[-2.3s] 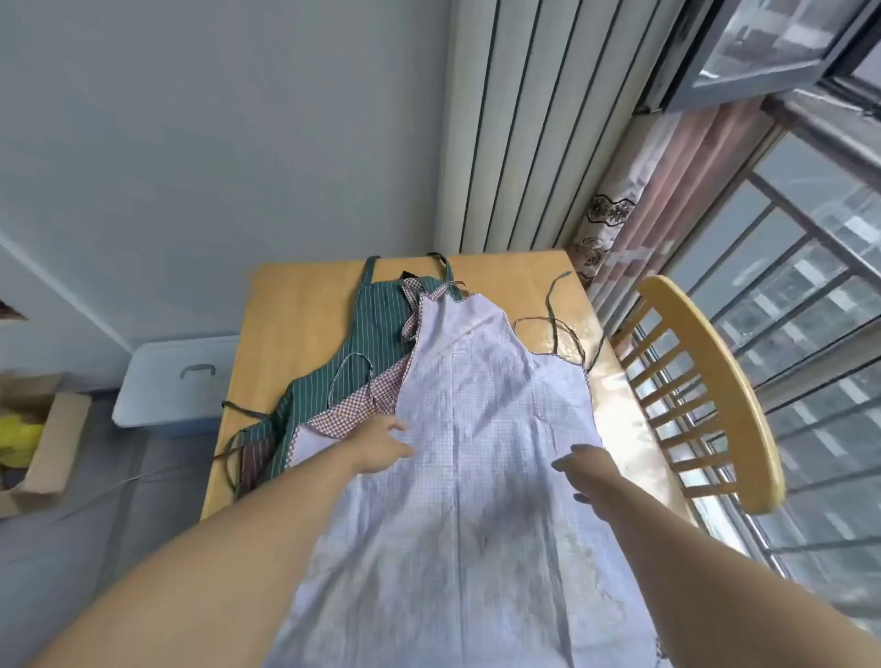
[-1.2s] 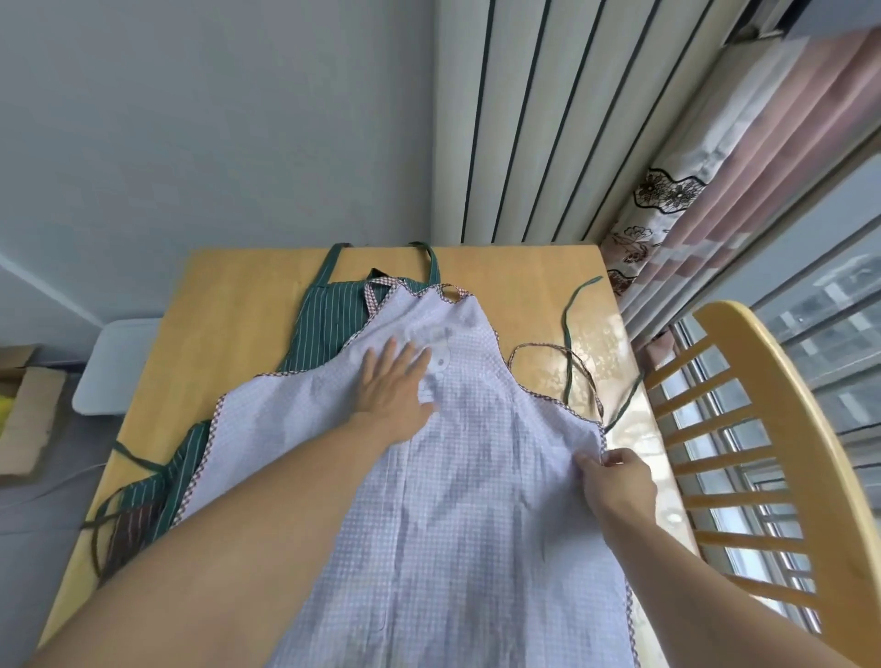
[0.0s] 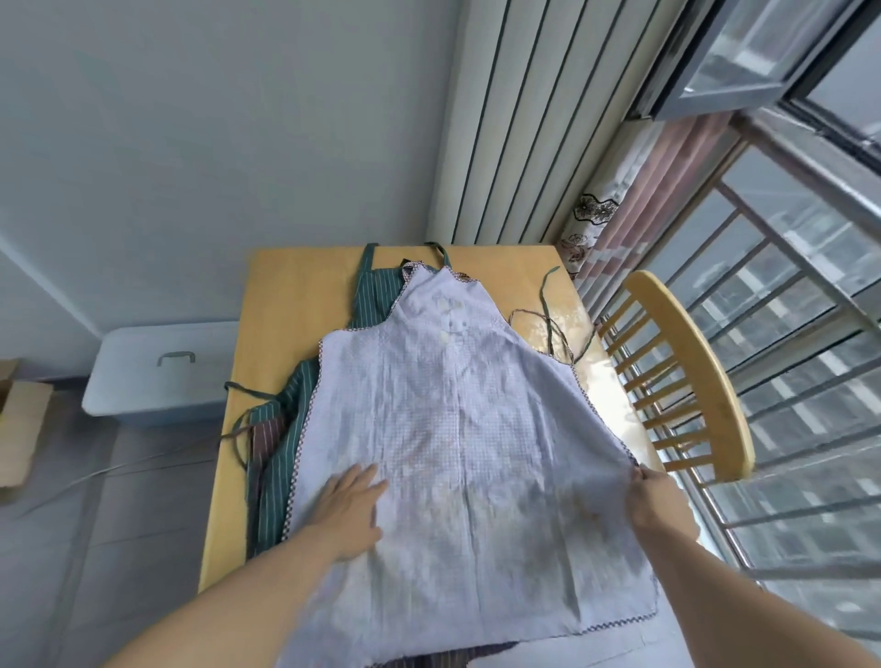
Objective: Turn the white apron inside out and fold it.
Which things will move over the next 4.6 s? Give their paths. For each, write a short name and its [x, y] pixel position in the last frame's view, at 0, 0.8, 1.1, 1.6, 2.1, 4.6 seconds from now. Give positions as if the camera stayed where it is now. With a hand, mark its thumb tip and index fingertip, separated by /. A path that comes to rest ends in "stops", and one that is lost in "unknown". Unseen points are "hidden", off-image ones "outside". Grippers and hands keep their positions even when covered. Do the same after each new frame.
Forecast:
white and red-checked apron: [461, 468] [387, 457] [391, 463] [388, 471] [390, 472] [399, 474]
left hand: [380, 524]/[387, 471] [370, 478]/[348, 480] [343, 497]/[337, 482] [330, 605]/[323, 590] [344, 529]/[321, 541] [319, 573]/[310, 558]
right hand: [638, 470]/[631, 480] [358, 547]/[371, 513] [419, 601]/[421, 598] outside [480, 630]/[495, 630] outside

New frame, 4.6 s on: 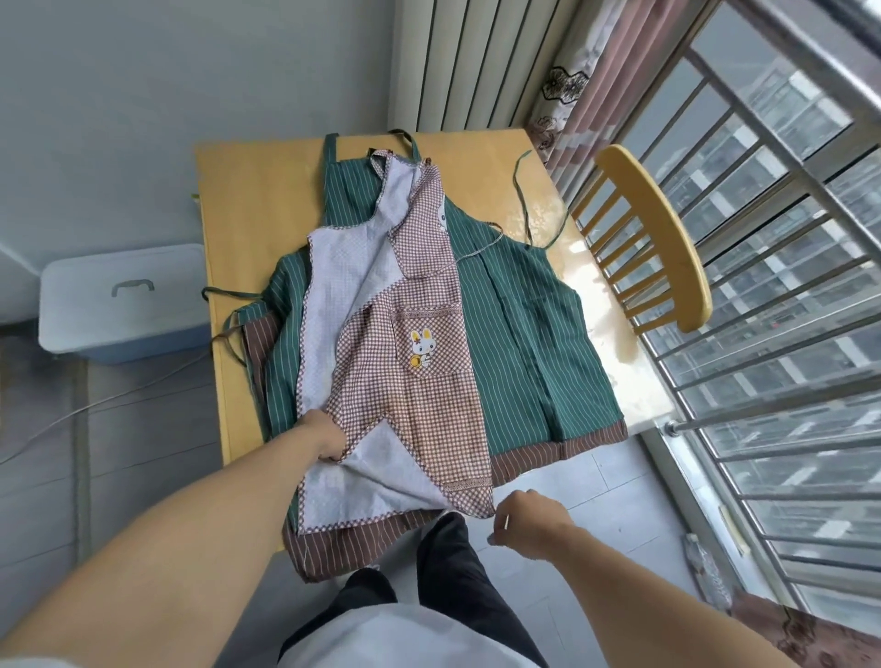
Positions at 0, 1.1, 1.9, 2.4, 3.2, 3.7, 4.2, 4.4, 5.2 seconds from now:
white and red-checked apron: [396, 355] [379, 366] [385, 309] [376, 297] [377, 287] [383, 282] [382, 280] [382, 284] [379, 297]
left hand: [336, 445]/[324, 436] [328, 404]/[318, 395] [331, 208]/[346, 259] [220, 181]/[228, 176] [244, 189]/[278, 211] [354, 243]/[342, 232] [347, 237]/[339, 240] [351, 238]/[335, 231] [174, 261]/[161, 238]
right hand: [490, 530]/[500, 531] [409, 387]/[413, 375] [394, 243]/[397, 251] [349, 221]/[356, 211] [398, 196]/[413, 185] [413, 161]/[395, 146] [391, 138]/[395, 134] [402, 159]/[425, 156] [413, 181]/[426, 187]

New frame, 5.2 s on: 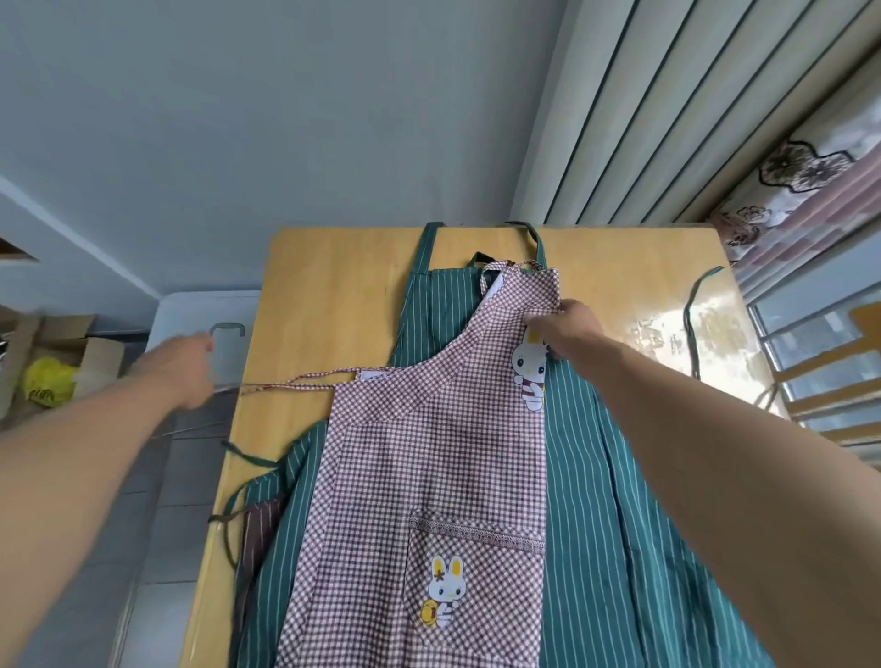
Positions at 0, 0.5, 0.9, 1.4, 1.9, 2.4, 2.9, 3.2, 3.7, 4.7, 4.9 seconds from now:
white and red-checked apron: [440, 482] [416, 554] [411, 596] [412, 605] [410, 603] [408, 611] [418, 602] [408, 621] [387, 646] [393, 568] [400, 543]
left hand: [201, 394]/[200, 356] [366, 576]/[374, 504] outside/[391, 604] outside/[393, 608] outside/[393, 605] outside/[392, 608] outside/[391, 613] outside outside [427, 516]/[407, 494] [457, 482]/[428, 446]
right hand: [527, 314]/[544, 317] [503, 595]/[548, 575] outside outside outside outside outside outside outside [504, 427]/[502, 442] [506, 365]/[507, 386]

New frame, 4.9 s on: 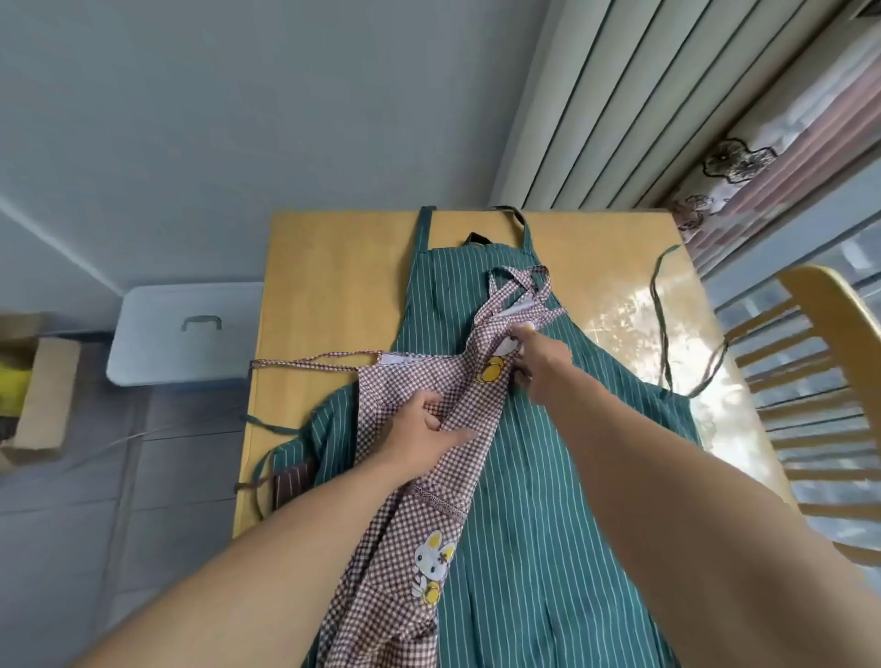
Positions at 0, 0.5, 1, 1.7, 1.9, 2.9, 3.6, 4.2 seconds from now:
white and red-checked apron: [427, 489] [410, 453] [401, 451] [375, 515] [393, 527] outside [382, 624] [397, 581]
left hand: [478, 429]/[445, 403] [370, 384]/[387, 393] [393, 396]/[383, 405] [378, 484]/[367, 478] [355, 463]/[334, 432] outside [374, 563]/[356, 549] [360, 491]/[359, 506]
right hand: [510, 327]/[511, 347] [439, 314]/[455, 288] [440, 359]/[450, 371] [415, 595]/[434, 611] [435, 599]/[446, 608] outside [403, 483]/[379, 511] [422, 482]/[431, 495]

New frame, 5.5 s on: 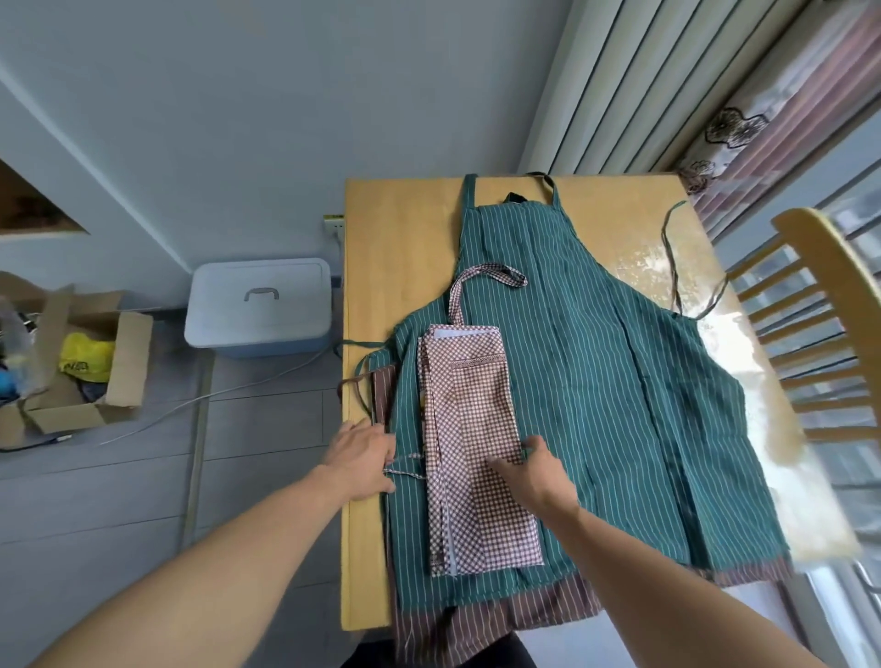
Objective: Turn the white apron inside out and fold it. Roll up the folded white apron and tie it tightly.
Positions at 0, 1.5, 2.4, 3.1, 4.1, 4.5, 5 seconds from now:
white and red-checked apron: [475, 448] [467, 447] [462, 443] [463, 443] [445, 475] stops
left hand: [401, 488]/[389, 460] [458, 461]/[461, 462] [448, 428]/[429, 415] [439, 488]/[446, 455] [423, 474]/[416, 493] [407, 478]/[390, 476] [421, 458]/[414, 454]
right hand: [489, 457]/[521, 447] [494, 486]/[496, 470] [503, 459]/[500, 450] [467, 526]/[452, 468] [484, 486]/[487, 483] [479, 448]/[485, 445] [472, 433]/[485, 428]

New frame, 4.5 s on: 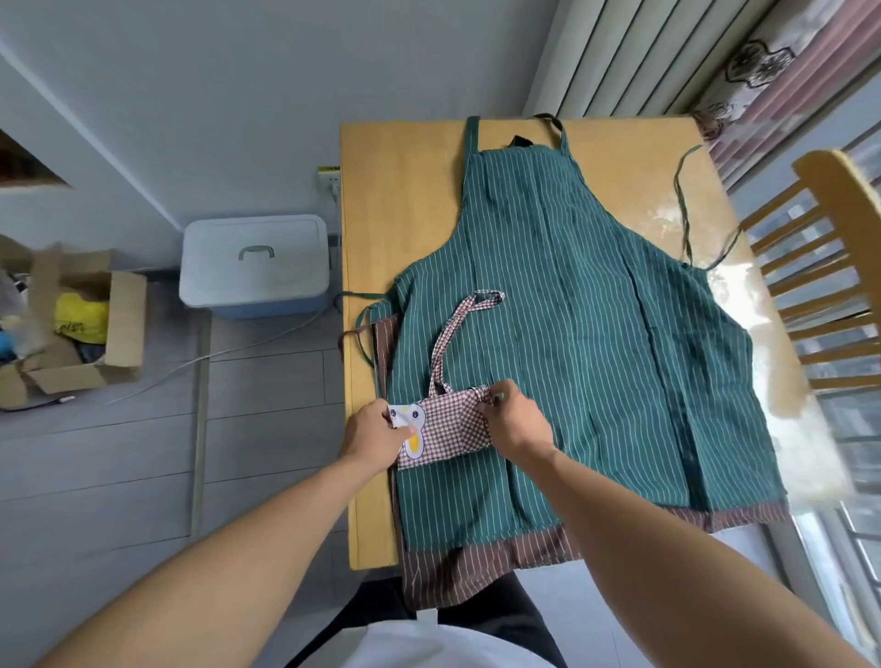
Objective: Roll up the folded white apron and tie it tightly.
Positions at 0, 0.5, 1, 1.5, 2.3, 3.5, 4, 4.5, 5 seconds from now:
white and red-checked apron: [443, 427] [446, 427] [447, 436] [489, 452] [529, 405] [726, 309] [708, 268] [660, 291] [771, 378]
left hand: [412, 428]/[394, 427] [425, 408]/[418, 405] [430, 420]/[421, 416] [470, 447]/[458, 452] [547, 351]/[518, 331] [729, 287]/[716, 310] [698, 262]/[662, 280] [686, 310]/[601, 292] [735, 390]/[765, 372]
right hand: [483, 398]/[489, 396] [476, 382]/[489, 379] [464, 408]/[484, 412] [496, 439]/[506, 436] [530, 393]/[523, 382] [737, 326]/[723, 288] [741, 323]/[710, 326] [713, 357]/[706, 376] [841, 269]/[827, 292]

